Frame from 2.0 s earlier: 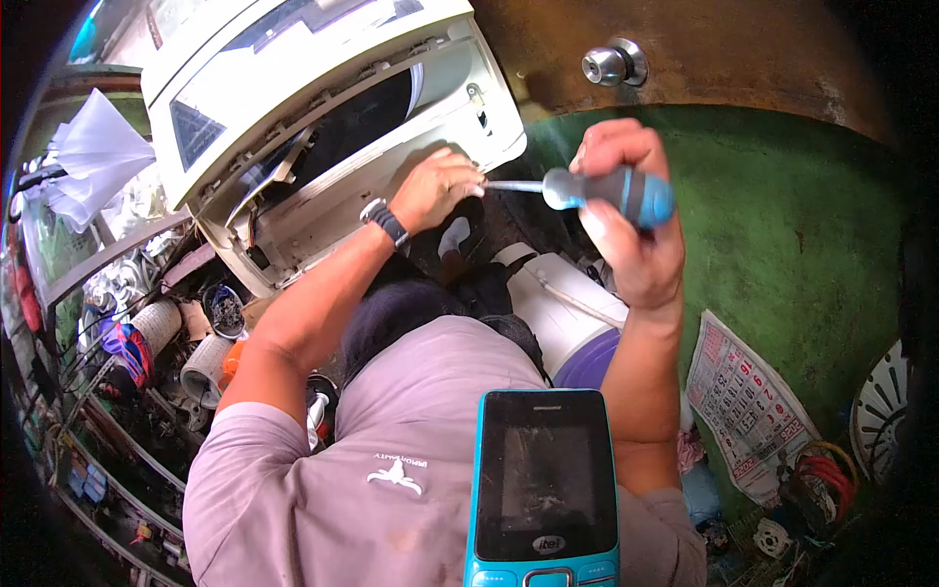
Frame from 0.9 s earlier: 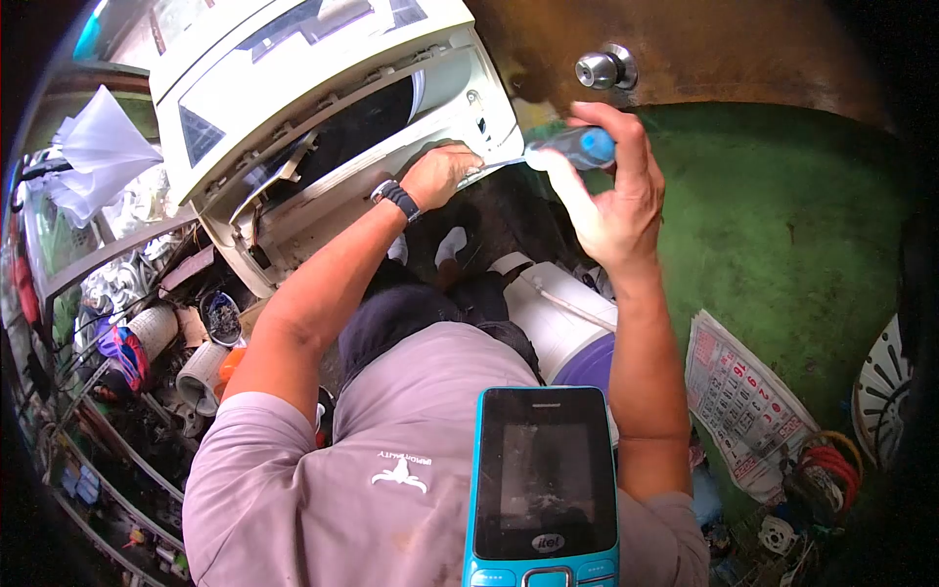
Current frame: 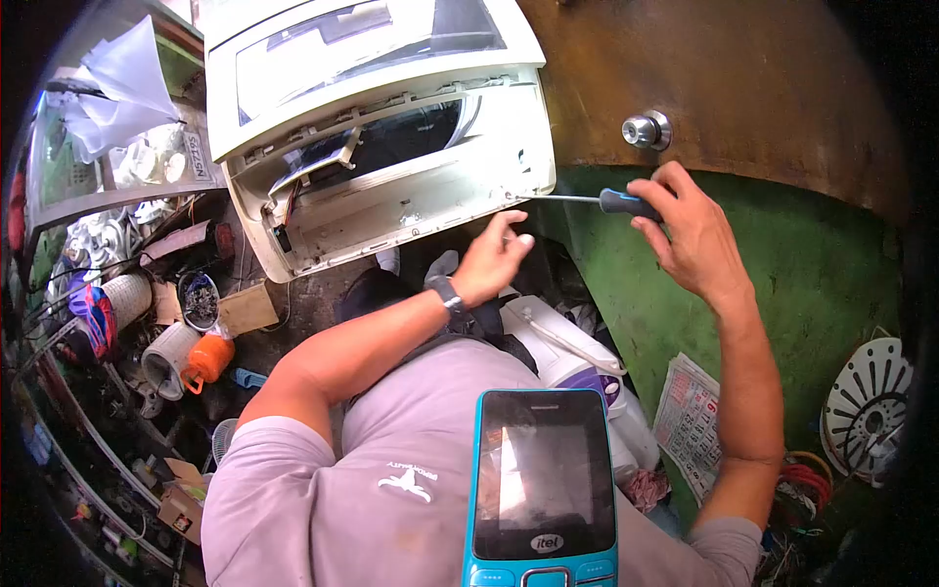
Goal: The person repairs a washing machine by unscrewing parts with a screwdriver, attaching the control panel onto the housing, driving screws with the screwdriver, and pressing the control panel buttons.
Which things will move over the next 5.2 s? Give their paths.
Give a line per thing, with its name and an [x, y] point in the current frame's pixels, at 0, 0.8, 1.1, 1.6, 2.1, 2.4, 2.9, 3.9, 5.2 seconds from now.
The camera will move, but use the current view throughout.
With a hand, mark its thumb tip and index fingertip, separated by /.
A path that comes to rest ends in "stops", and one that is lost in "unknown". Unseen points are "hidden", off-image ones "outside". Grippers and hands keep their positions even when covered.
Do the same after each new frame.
blue and grey screwdriver: [607, 200] [598, 191] [600, 196] [601, 200] [598, 200] [595, 196] [591, 188] [585, 179] [628, 185]
left hand: [529, 242]/[521, 215] [593, 199]/[583, 193] [592, 206]/[582, 201] [597, 205]/[584, 192] [588, 200]/[578, 201] [586, 207]/[572, 194] [581, 201]/[573, 198] [571, 200]/[563, 198] [459, 265]/[471, 258]
right hand: [635, 212]/[647, 195] [622, 195]/[628, 177] [630, 210]/[631, 183] [625, 195]/[631, 192] [627, 204]/[635, 194] [624, 201]/[629, 185] [611, 198]/[612, 175] [613, 192]/[607, 159] [633, 192]/[654, 176]

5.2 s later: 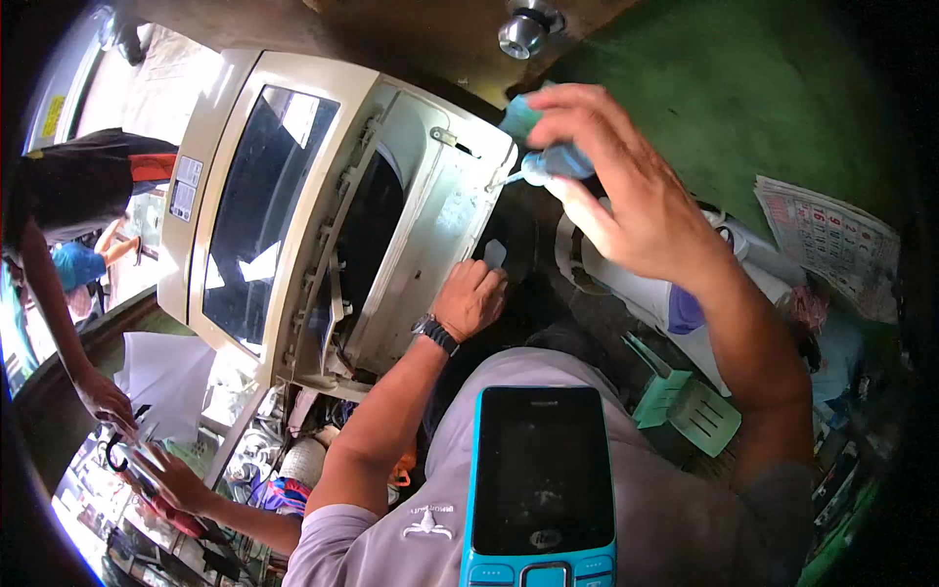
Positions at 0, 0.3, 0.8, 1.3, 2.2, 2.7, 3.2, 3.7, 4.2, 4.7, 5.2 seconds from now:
blue and grey screwdriver: [540, 167] [523, 141] [509, 144] [498, 147] [509, 163] [515, 175] [516, 161] [508, 166] [523, 167] stops
left hand: [496, 292]/[501, 280] [480, 206]/[470, 186] [494, 186]/[501, 175] [495, 179]/[507, 174] [492, 188]/[513, 180] [503, 202]/[520, 189] [508, 187]/[522, 182] [496, 196]/[516, 185] [499, 199]/[519, 191] [518, 194]/[527, 185] [507, 189]/[513, 181]
right hand: [555, 162]/[557, 130] [516, 148]/[516, 107] [488, 162]/[510, 116] [500, 139]/[514, 109] [525, 175]/[522, 136] [487, 208]/[496, 167] [524, 175]/[536, 144] [507, 197]/[476, 175] [515, 178]/[528, 137] [542, 167]/[549, 139] [510, 174]/[522, 123]

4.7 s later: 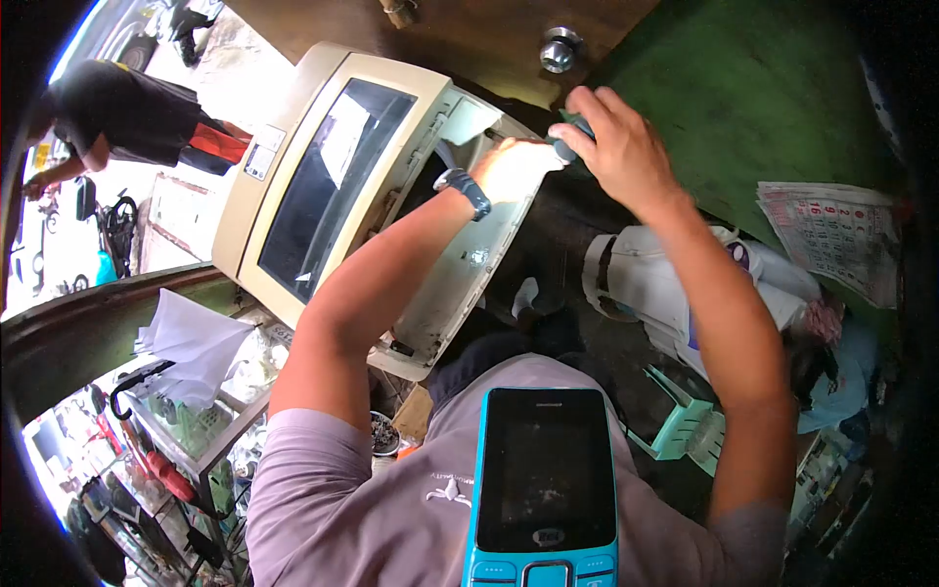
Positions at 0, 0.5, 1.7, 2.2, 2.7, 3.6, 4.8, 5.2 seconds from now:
blue and grey screwdriver: [568, 142] [563, 141] [553, 144] [536, 146] [531, 139] [527, 172] [584, 167] [564, 191]
blue itel keypad phone: [546, 525] [546, 525] [546, 525] [624, 543] [277, 292] [246, 320] [636, 464] [608, 553]
left hand: [556, 169]/[562, 166] [548, 167]/[552, 164] [520, 317]/[498, 303] [559, 555]/outside [278, 318]/[274, 307] [259, 356]/[243, 350] [601, 503]/[614, 497] [510, 585]/outside
right hand: [574, 131]/[578, 111] [553, 129]/[560, 96] [550, 136]/[526, 109] [531, 132]/[511, 94] [523, 133]/[520, 98] [513, 176]/[514, 136] [581, 156]/[595, 119] [568, 185]/[580, 143]

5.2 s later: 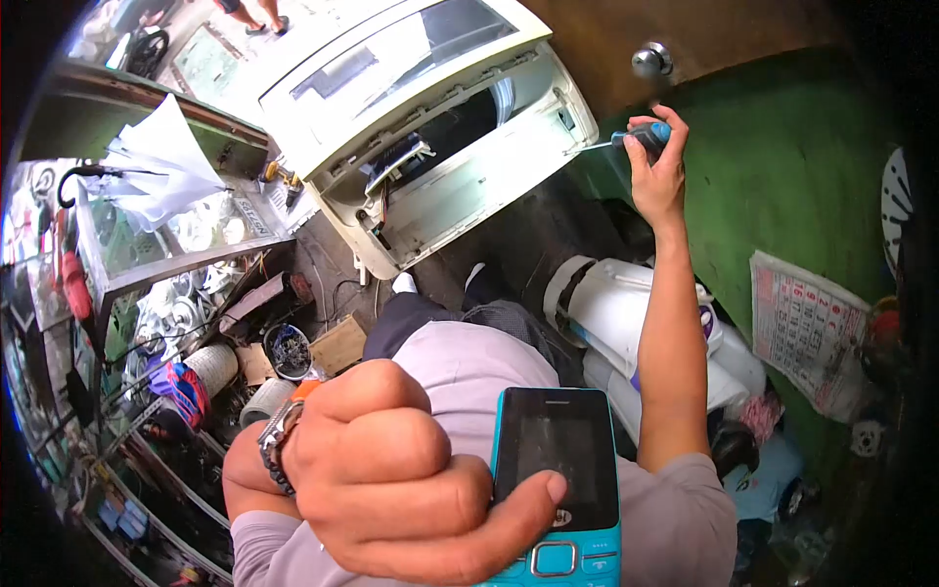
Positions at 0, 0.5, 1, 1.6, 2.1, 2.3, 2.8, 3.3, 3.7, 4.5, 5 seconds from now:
blue and grey screwdriver: [624, 139] [623, 222] [510, 315] [536, 343] [494, 346] [479, 346] [467, 313] [448, 238] [437, 224] [432, 214] [438, 225]
blue itel keypad phone: [559, 519] [379, 571] stops
left hand: [507, 489]/[556, 493] [268, 417]/[256, 363] [388, 309]/[411, 294] [452, 360]/[458, 339] [414, 346]/[418, 335] [400, 340]/[410, 330] [393, 306]/[406, 298] [414, 252]/[414, 245] stops
right hand: [629, 136]/[653, 109] [640, 228]/[696, 209] [520, 345]/[572, 290] [546, 377]/[572, 339] [499, 375]/[528, 341] [470, 380]/[499, 345] [445, 334]/[486, 296] [407, 266]/[420, 223] [398, 253]/[408, 212] [394, 241]/[392, 198] [387, 261]/[387, 215]

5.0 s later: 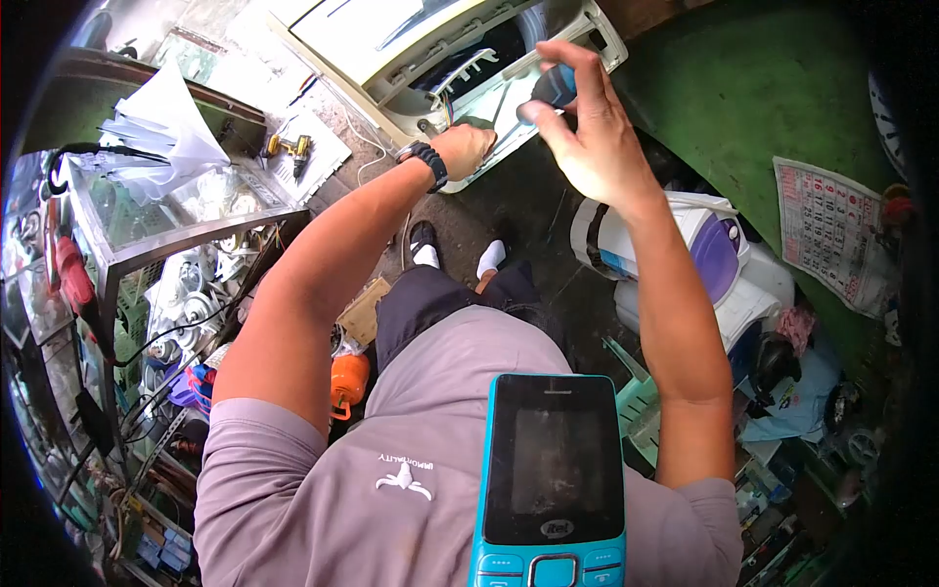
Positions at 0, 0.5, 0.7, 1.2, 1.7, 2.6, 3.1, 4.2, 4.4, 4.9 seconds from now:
blue and grey screwdriver: [533, 107] [541, 116] [537, 110] [552, 125] [545, 137] [522, 123] [541, 131] [532, 136] [516, 138] [543, 118]
left hand: [480, 154]/[483, 150] [476, 158]/[483, 153] [497, 156]/[503, 145] [530, 129]/[533, 132] [538, 143]/[536, 146] [526, 131]/[525, 142] [539, 139]/[531, 141] [523, 123]/[528, 141] [516, 126]/[522, 144] [532, 121]/[533, 132]
right hand: [527, 107]/[546, 47] [543, 106]/[557, 66] [545, 100]/[557, 69] [577, 112]/[583, 88] [550, 125]/[555, 107] [515, 128]/[513, 97] [547, 129]/[555, 124] [528, 117]/[556, 120] [520, 156]/[519, 127] [541, 101]/[557, 91]

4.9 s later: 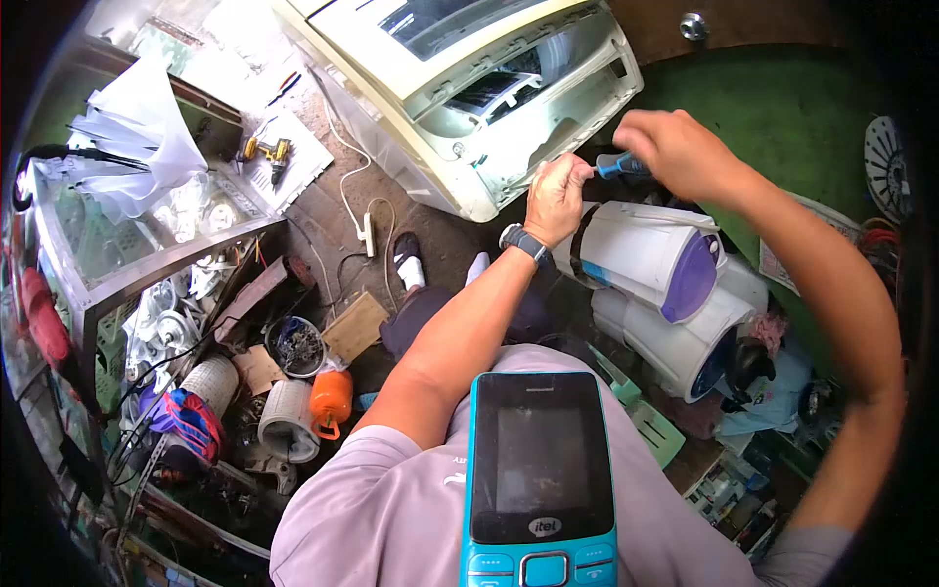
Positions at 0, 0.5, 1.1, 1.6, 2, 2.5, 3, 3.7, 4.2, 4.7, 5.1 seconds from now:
blue and grey screwdriver: [607, 167] [609, 172] [605, 165] [600, 162] [595, 158] [599, 160] [596, 159] [595, 162] [587, 150] [586, 157] [585, 160]
left hand: [589, 166]/[584, 173] [595, 173]/[582, 168] [584, 163]/[581, 175] [594, 174]/[594, 160] [590, 163]/[588, 163] [583, 161]/[577, 162] [579, 165]/[580, 168] [579, 171]/[574, 172] [581, 168]/[573, 157] [575, 162]/[568, 144] [571, 167]/[570, 174]
right hand: [622, 158]/[633, 147] [634, 168]/[647, 177] [630, 177]/[630, 149] [614, 132]/[632, 136] [607, 142]/[629, 134] [621, 158]/[628, 140] [617, 156]/[624, 128] [625, 177]/[619, 144] [623, 140]/[622, 116] [611, 158]/[609, 137] [606, 162]/[613, 144]

